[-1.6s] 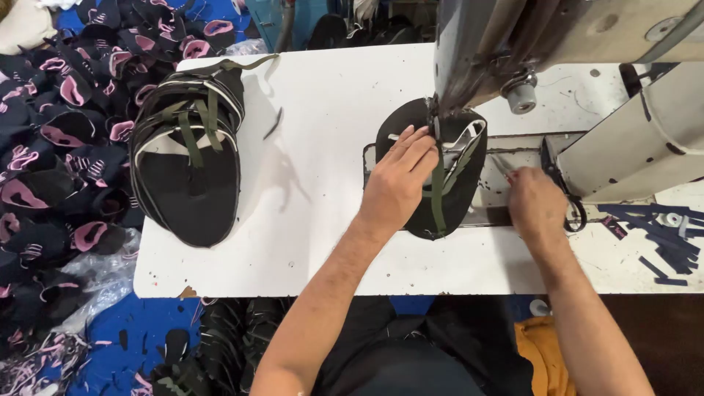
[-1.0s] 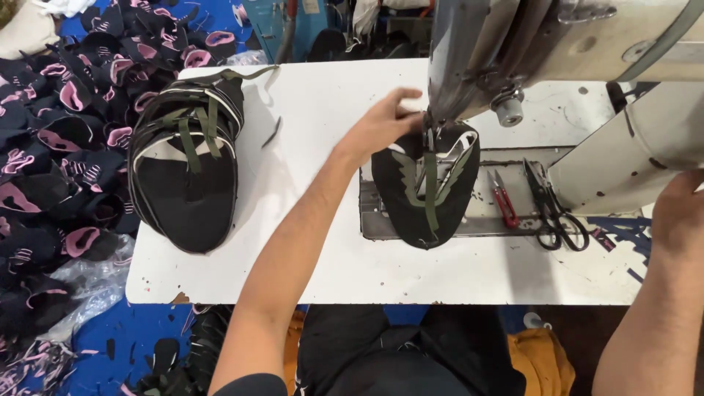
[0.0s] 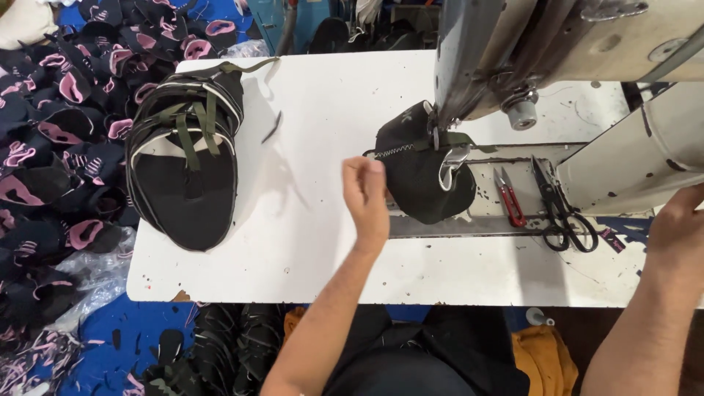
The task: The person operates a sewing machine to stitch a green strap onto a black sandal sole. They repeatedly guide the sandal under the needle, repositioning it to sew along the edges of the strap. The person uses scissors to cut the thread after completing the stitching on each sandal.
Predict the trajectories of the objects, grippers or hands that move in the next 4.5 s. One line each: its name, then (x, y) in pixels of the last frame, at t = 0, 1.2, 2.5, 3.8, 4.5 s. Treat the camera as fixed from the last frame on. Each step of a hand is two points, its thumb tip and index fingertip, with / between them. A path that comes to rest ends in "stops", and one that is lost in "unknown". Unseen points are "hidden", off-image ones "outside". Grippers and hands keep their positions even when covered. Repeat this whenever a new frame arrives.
black shoe upper with green strap: (425, 165) (443, 146) (410, 127) (420, 150) (415, 138)
left hand: (383, 161)/(377, 169) (415, 169)/(420, 152) (435, 187)/(420, 153) (425, 156)/(422, 153) (421, 159)/(416, 155)
right hand: (685, 181)/(684, 164) (468, 176)/(451, 147) (680, 186)/(673, 168) (438, 201)/(436, 219) (444, 162)/(462, 136)

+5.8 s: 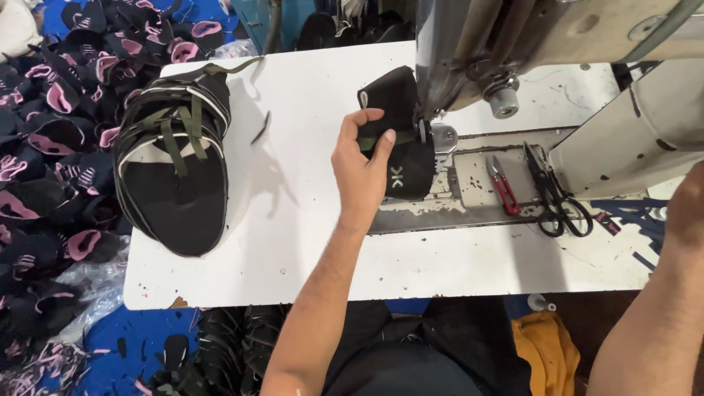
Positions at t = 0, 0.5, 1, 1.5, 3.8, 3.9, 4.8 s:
black shoe upper with green strap: (398, 134) (397, 139) (401, 134) (436, 182) (417, 180) (418, 179) (422, 169)
left hand: (391, 132)/(379, 115) (390, 135)/(370, 111) (409, 87)/(412, 47) (421, 184)/(405, 140) (410, 159)/(418, 150) (397, 136)/(405, 133) (409, 138)/(400, 133)

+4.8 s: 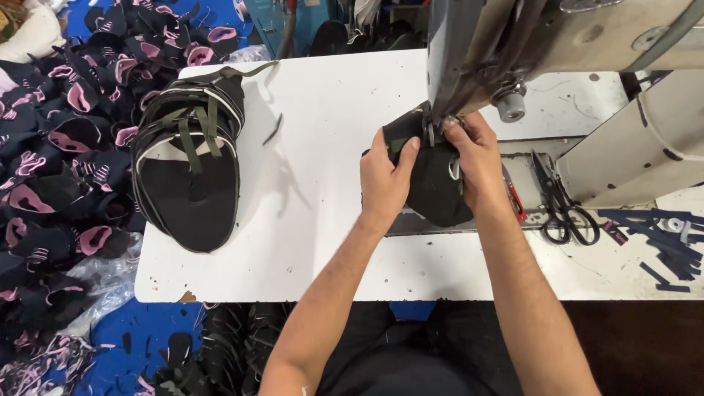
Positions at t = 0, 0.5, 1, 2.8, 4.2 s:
black shoe upper with green strap: (429, 167) (429, 168) (425, 142) stops
black shoe upper with green strap: (188, 191) (188, 191) (188, 191) (191, 194) (359, 205)
left hand: (416, 139)/(407, 134) (414, 141)/(403, 135) (416, 169)/(418, 173) (221, 221)/(163, 231) (375, 229)/(369, 222)
right hand: (448, 123)/(443, 113) (448, 120)/(442, 118) (488, 103)/(482, 101) (552, 224)/(553, 213) (453, 254)/(452, 257)

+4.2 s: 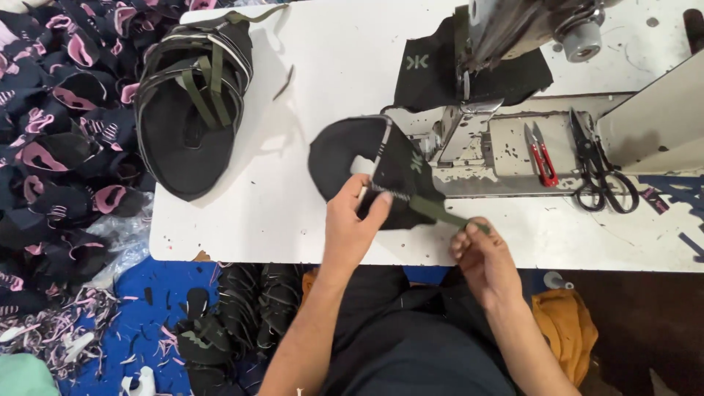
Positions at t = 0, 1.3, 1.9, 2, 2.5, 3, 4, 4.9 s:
black shoe upper with green strap: (451, 73) (451, 73) (443, 21) (443, 13) outside outside hidden hidden
black shoe upper with green strap: (374, 171) (472, 129) (465, 137) (465, 137) (465, 137) (465, 137) (468, 134) (457, 142)
red thread snips: (541, 156) hidden (543, 139) (550, 141) (529, 54) (503, 49) hidden hidden
left hand: (391, 197)/(384, 190) (453, 88)/(442, 84) (449, 50)/(427, 4) (457, 36)/outside (470, 34)/outside outside (457, 136)/(468, 129) (445, 122)/(458, 111)
right hand: (474, 224)/(473, 227) (503, 96)/(524, 80) (537, 145)/(553, 131) (550, 137)/(553, 132) (532, 51)/(547, 30) (502, 49)/(496, 22) (486, 96)/(496, 68) (481, 111)/(490, 72)

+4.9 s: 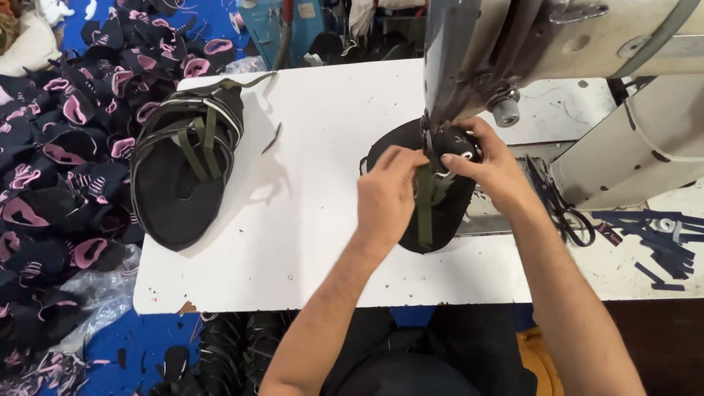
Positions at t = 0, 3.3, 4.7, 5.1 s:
black shoe upper with green strap: (427, 185) (428, 181) (441, 133) (400, 123)
left hand: (415, 168)/(425, 159) (384, 183)/(386, 178) (414, 150)/(414, 135) (415, 177)/(412, 147)
right hand: (445, 159)/(451, 128) (664, 157)/(665, 145) (470, 184)/(448, 139) (550, 164)/(564, 129)

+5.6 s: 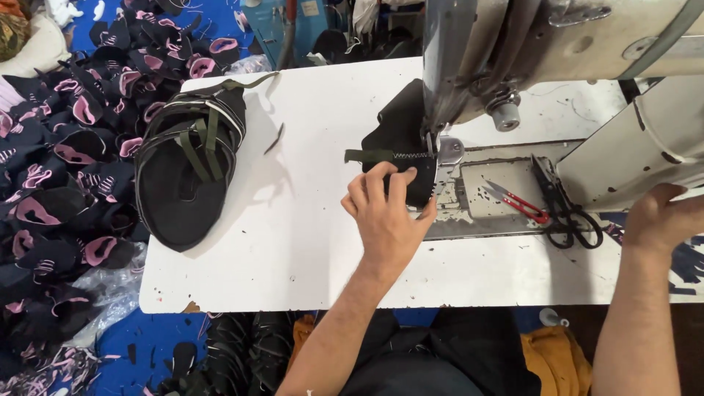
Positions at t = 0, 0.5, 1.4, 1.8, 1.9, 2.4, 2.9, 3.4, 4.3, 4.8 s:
black shoe upper with green strap: (403, 145) (408, 151) (411, 147) (408, 145) (406, 147) (408, 142) (404, 141) (402, 141) (434, 188) (442, 183)
left hand: (431, 200)/(412, 175) (361, 174)/(362, 160) (411, 156)/(410, 153) (406, 155)/(395, 139) (401, 152)/(387, 135) (400, 142)/(384, 127) (396, 145)/(379, 131) (396, 145)/(378, 132) (408, 179)/(398, 160) (418, 179)/(425, 175)
right hand: (674, 189)/(674, 163) (575, 177)/(562, 168) (460, 168)/(470, 150) (438, 157)/(449, 128) (438, 157)/(449, 128) (476, 148)/(482, 125) outside/(703, 134) outside/(700, 152) (462, 163)/(469, 145) (449, 168)/(460, 146)

